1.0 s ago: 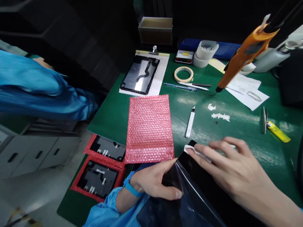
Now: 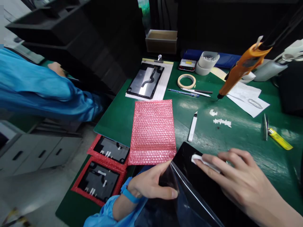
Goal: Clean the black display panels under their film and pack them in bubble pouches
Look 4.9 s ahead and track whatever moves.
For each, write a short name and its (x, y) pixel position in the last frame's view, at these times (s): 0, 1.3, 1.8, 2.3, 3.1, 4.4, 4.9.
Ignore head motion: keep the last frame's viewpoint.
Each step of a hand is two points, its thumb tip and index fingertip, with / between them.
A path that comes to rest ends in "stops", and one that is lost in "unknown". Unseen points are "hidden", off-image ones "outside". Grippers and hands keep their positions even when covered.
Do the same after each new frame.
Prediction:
black display panel: (189, 194) (183, 186) (183, 188) (179, 187) (176, 191) stops
white wiping cloth: (201, 161) (255, 151) stops
small white sticker: hidden (219, 159) (219, 160) (221, 166) hidden hidden hidden
left hand: (185, 205)/(190, 175) (172, 165)/(178, 158) (176, 162)/(176, 154) (173, 165)/(174, 153) (176, 169)/(177, 156) (176, 168)/(177, 155) (178, 168)/(181, 158)

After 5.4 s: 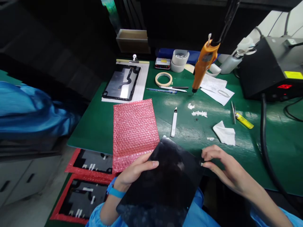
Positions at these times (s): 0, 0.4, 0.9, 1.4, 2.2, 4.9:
black display panel: (161, 186) (163, 184) (163, 181) (165, 180) (147, 162) (133, 130)
small white sticker: (202, 164) (205, 150) (206, 114) hidden hidden hidden
left hand: (161, 161)/(167, 153) (160, 160)/(164, 151) (156, 157)/(158, 151) (157, 157)/(157, 151) (134, 144)/(133, 136) (107, 140)/(105, 155)
right hand: (208, 160)/(205, 161) (214, 152)/(214, 161) (201, 112)/(208, 115) (203, 111)/(209, 107) (207, 107)/(211, 111) (179, 165)/(174, 151)

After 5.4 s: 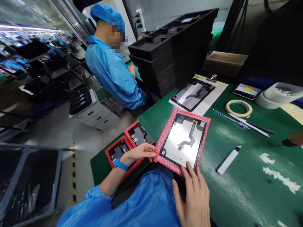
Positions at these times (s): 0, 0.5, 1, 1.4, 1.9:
black display panel: (184, 140) (176, 143) (175, 144) (175, 146) (174, 146)
pink bubble pouch: (183, 143) (176, 146) (174, 149) stops
left hand: (158, 156)/(155, 158) (158, 157)/(159, 158) (161, 158)/(162, 158) (161, 165)/(161, 161) (163, 152)/(163, 156)
right hand: (174, 181)/(181, 166) (178, 183)/(180, 169) (191, 180)/(191, 166) (198, 178)/(196, 166) (200, 182)/(200, 170)

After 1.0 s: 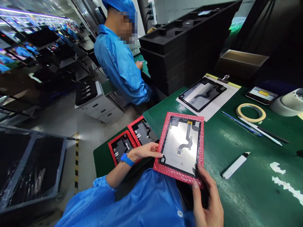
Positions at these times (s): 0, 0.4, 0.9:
left hand: (165, 157)/(165, 157) (164, 164)/(164, 159) (167, 151)/(166, 155)
right hand: (195, 182)/(197, 169) (203, 181)/(201, 168) (204, 185)/(205, 173)

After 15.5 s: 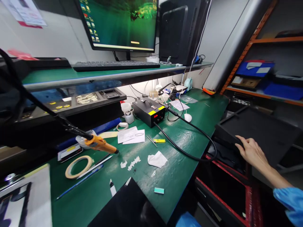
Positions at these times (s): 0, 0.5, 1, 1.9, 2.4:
black display panel: hidden hidden outside (55, 212) (60, 210)
shallow black tray: (258, 134) (207, 119) (193, 121) hidden hidden
right hand: (230, 143)/(233, 139) (195, 129)/(197, 127) (161, 139)/(160, 134) outside outside

